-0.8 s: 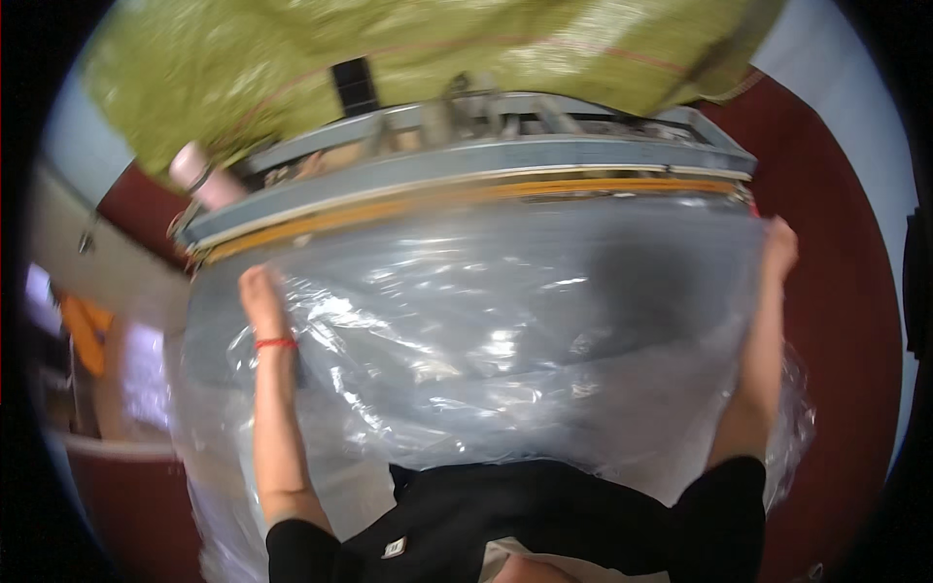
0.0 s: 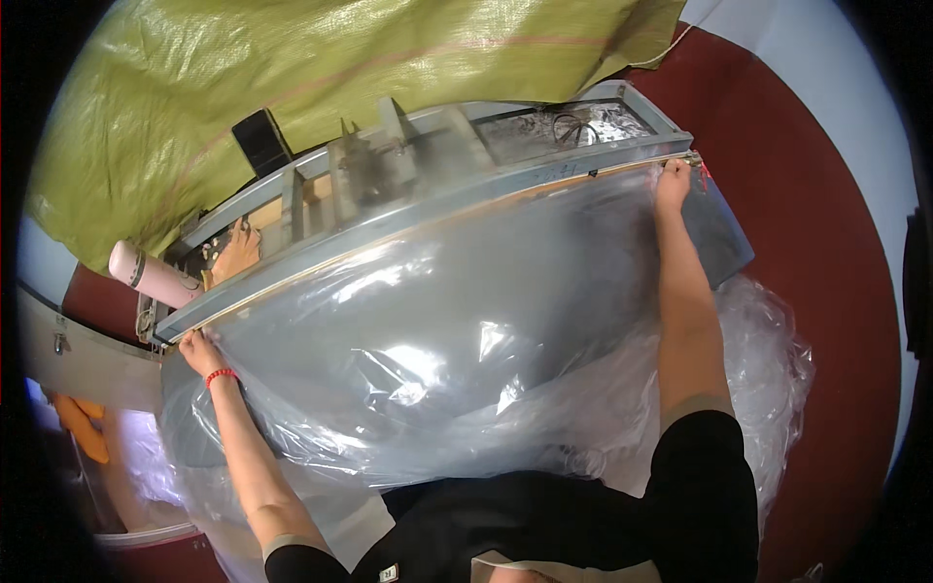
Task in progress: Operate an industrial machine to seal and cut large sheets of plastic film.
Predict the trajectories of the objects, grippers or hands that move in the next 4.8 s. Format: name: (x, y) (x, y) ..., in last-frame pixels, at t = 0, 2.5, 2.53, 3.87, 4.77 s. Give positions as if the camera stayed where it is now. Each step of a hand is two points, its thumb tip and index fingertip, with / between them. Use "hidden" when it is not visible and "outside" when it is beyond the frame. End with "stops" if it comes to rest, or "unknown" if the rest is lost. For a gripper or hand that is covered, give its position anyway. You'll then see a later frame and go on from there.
large clear plastic film sheet: (452, 335) (536, 345) (508, 336) (454, 430) (419, 411)
left hand: (192, 327)/(195, 331) (249, 333)/(243, 321) (291, 318)/(290, 306) (259, 504)/(263, 492) (240, 432)/(217, 411)
right hand: (670, 157)/(669, 160) (733, 225)/(734, 227) (734, 227)/(736, 228) (732, 219)/(739, 222) (731, 216)/(736, 219)

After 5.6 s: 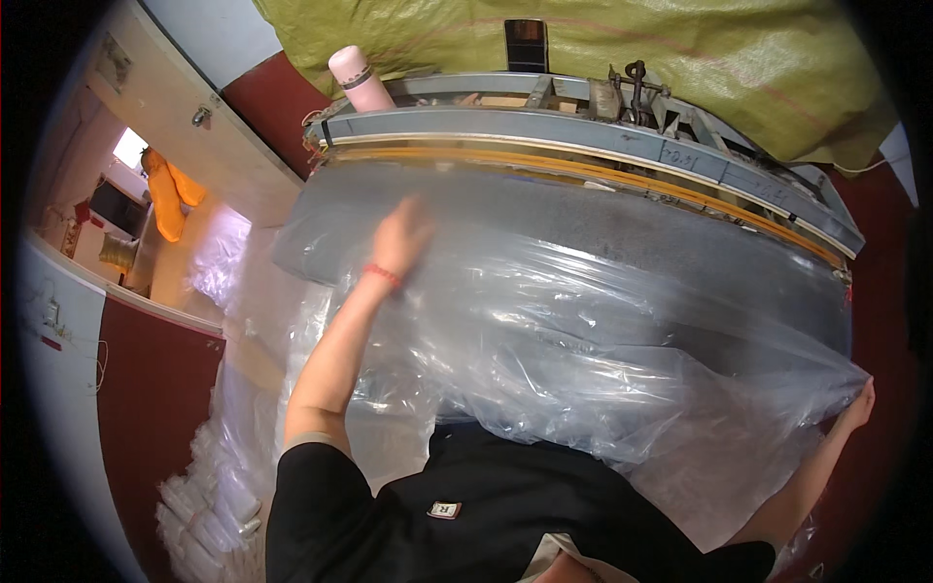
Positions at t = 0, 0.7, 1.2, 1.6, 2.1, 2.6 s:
large clear plastic film sheet: (569, 335) (610, 311) (614, 293) (601, 296) (533, 312) (562, 361)
left hand: (429, 225)/(421, 215) (360, 169)/(359, 176) (360, 154)/(360, 165) (361, 158)/(363, 161) (362, 237)/(364, 230) (361, 331)/(366, 325)
right hand: (870, 375)/(866, 376) (842, 274)/(842, 280) (837, 262)/(837, 270) (835, 262)/(833, 266) (722, 169)/(726, 147) (533, 236)/(537, 237)

